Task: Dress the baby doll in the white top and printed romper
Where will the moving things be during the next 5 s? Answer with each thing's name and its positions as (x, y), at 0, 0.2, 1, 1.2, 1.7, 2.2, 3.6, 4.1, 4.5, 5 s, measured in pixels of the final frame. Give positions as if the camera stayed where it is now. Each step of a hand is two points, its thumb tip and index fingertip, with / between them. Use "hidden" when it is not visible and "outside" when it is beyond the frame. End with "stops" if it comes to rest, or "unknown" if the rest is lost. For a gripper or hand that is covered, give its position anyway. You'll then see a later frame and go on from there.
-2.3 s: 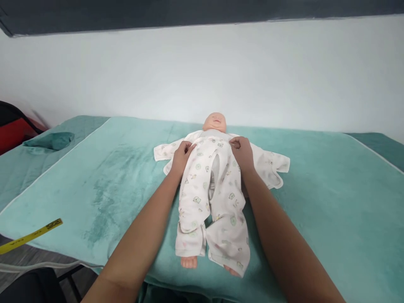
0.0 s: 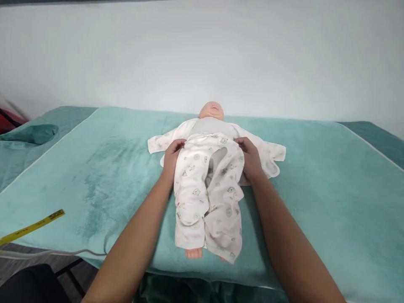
printed romper pants: (208, 192) (207, 196) (207, 194) (208, 191) (210, 191) (211, 189) (213, 184) (216, 182) stops
left hand: (186, 149)/(187, 146) (189, 146)/(190, 144) (196, 135)/(197, 138) (196, 128)/(197, 133) (194, 125)/(194, 129) (194, 125)/(194, 127) (196, 155)/(199, 148) (199, 152)/(197, 144) (199, 148)/(198, 144) (199, 146)/(198, 143)
right hand: (232, 148)/(235, 147) (231, 147)/(233, 146) (223, 140)/(227, 143) (222, 131)/(225, 135) (221, 126)/(224, 129) (221, 124)/(223, 127) (226, 148)/(223, 146) unknown

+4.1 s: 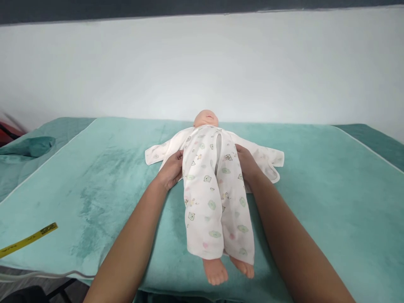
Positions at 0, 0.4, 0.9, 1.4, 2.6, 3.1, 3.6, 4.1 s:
printed romper pants: (217, 192) (217, 192) (216, 193) (211, 190) (203, 189) stops
baby doll: (212, 170) (212, 169) (212, 171) (209, 168) (204, 167) stops
left hand: (197, 161)/(196, 153) (197, 157)/(196, 152) (197, 155)/(196, 152) (188, 149)/(190, 149) (184, 152)/(185, 151) (183, 150)/(187, 149) (183, 149)/(181, 144) (185, 144)/(189, 139)

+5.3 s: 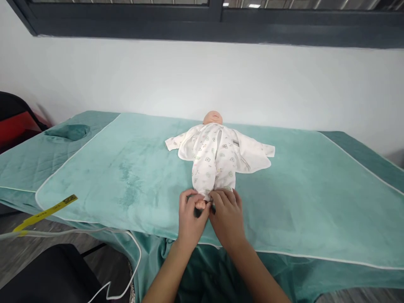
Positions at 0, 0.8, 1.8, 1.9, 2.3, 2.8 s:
left hand: (207, 205)/(205, 200) (207, 208)/(206, 199) (224, 209)/(228, 199) (223, 209)/(229, 200) (212, 211)/(226, 200) (219, 211)/(228, 206)
right hand: (213, 204)/(208, 199) (218, 212)/(214, 211) (234, 214)/(232, 213) (236, 216)/(234, 215) (243, 220)/(242, 221) (239, 223)/(236, 225)

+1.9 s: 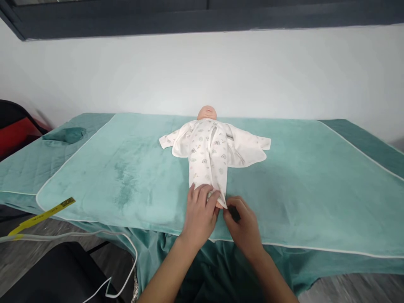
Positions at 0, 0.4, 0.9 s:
left hand: (215, 204)/(220, 195) (204, 206)/(217, 195) (211, 206)/(219, 202)
right hand: (227, 211)/(225, 210) (233, 214)/(231, 216) (229, 218)/(226, 219)

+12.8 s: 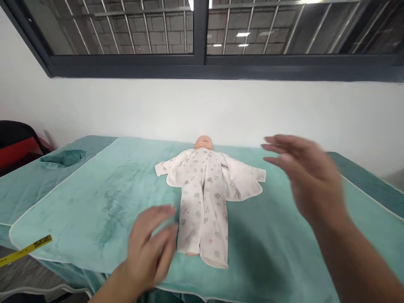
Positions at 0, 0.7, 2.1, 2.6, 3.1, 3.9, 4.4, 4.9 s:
printed romper pants: (204, 205) (205, 195) (204, 193) (203, 197) stops
right hand: (283, 155)/(278, 140) (216, 154)/(214, 152) (214, 152)/(214, 149) (202, 163)/(198, 158) (182, 155)/(187, 154) (203, 141)/(205, 140) (203, 148)/(203, 146) (205, 147)/(204, 145)

